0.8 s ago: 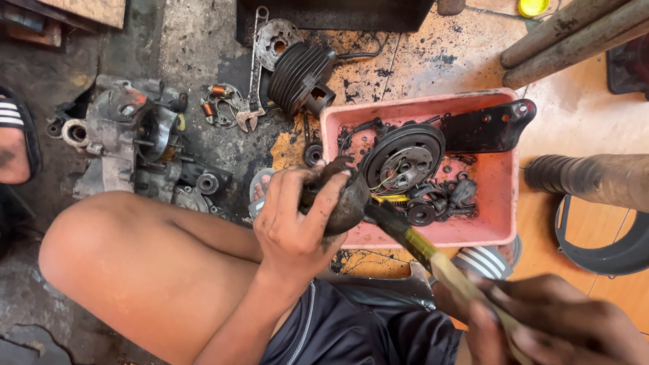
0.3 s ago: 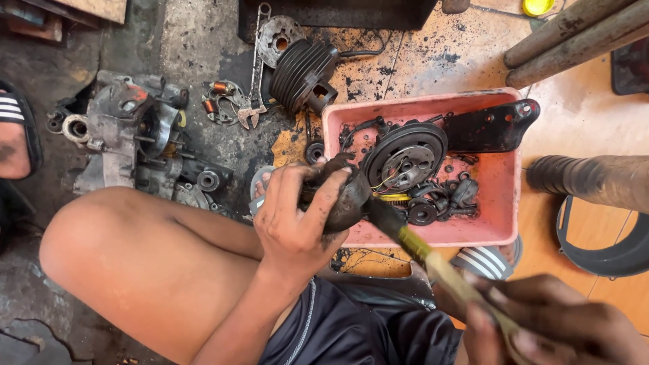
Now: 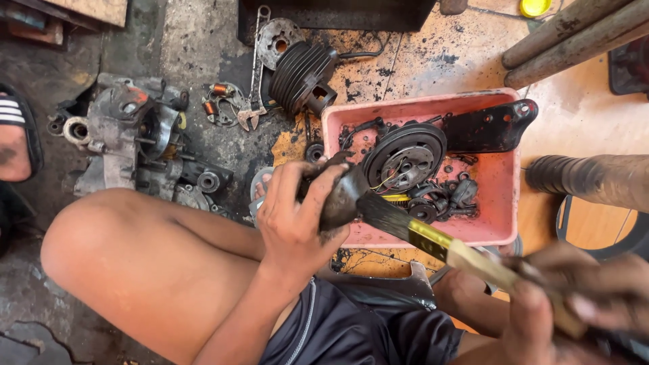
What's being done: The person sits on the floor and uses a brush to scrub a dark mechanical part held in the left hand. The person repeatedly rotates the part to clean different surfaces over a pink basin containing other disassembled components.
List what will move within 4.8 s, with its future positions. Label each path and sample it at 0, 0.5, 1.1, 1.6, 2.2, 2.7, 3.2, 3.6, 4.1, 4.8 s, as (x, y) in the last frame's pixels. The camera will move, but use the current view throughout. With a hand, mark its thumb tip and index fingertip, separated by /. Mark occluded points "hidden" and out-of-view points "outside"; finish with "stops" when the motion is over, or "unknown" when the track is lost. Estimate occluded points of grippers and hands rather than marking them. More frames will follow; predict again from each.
dark rounded metal engine part: (337, 195) (335, 191) (336, 189) (336, 185) (334, 181) (332, 180) (328, 179) (336, 192) (343, 212) (345, 220)
wooden-handled paintbrush with gold ferrule: (472, 261) (470, 215) (459, 209) (463, 196) (456, 199) (454, 194) (438, 179) (457, 184) (479, 218) (489, 208)
left hand: (344, 206)/(340, 164) (339, 207)/(334, 163) (341, 201)/(335, 159) (336, 203)/(334, 158) (351, 196)/(334, 154) (335, 198)/(328, 150) (364, 209)/(329, 152) (357, 235)/(333, 160) (351, 259)/(347, 177) (345, 273)/(353, 187)
right hand: (540, 316)/(583, 298) (508, 203)/(547, 223) (499, 195)/(534, 201) (497, 185)/(533, 190) (483, 173)/(516, 191) (480, 172)/(514, 184) (469, 168)/(502, 175) (492, 182)/(535, 189) (519, 247)/(560, 227) (524, 214)/(580, 219)

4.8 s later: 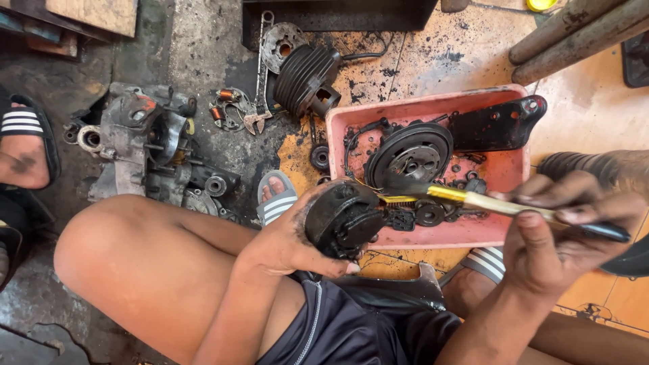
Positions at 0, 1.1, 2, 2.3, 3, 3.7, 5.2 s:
dark rounded metal engine part: (344, 219) (336, 208) (321, 183) (327, 182) (328, 179) (332, 170) (339, 173)
wooden-handled paintbrush with gold ferrule: (490, 204) (465, 210) (439, 211) (392, 213) (405, 191) (427, 179) (448, 173)
left hand: (345, 273)/(351, 186) (350, 252)/(363, 187) (362, 233)/(338, 163) (371, 221)/(333, 158) (371, 217)/(327, 152) (344, 201)/(325, 145) (345, 202)/(331, 154)
right hand: (526, 210)/(585, 213) (504, 215)/(561, 217) (443, 215)/(490, 239) (393, 222)/(422, 243) (412, 183)/(449, 197) (445, 155)/(477, 172) (467, 148)/(499, 166)

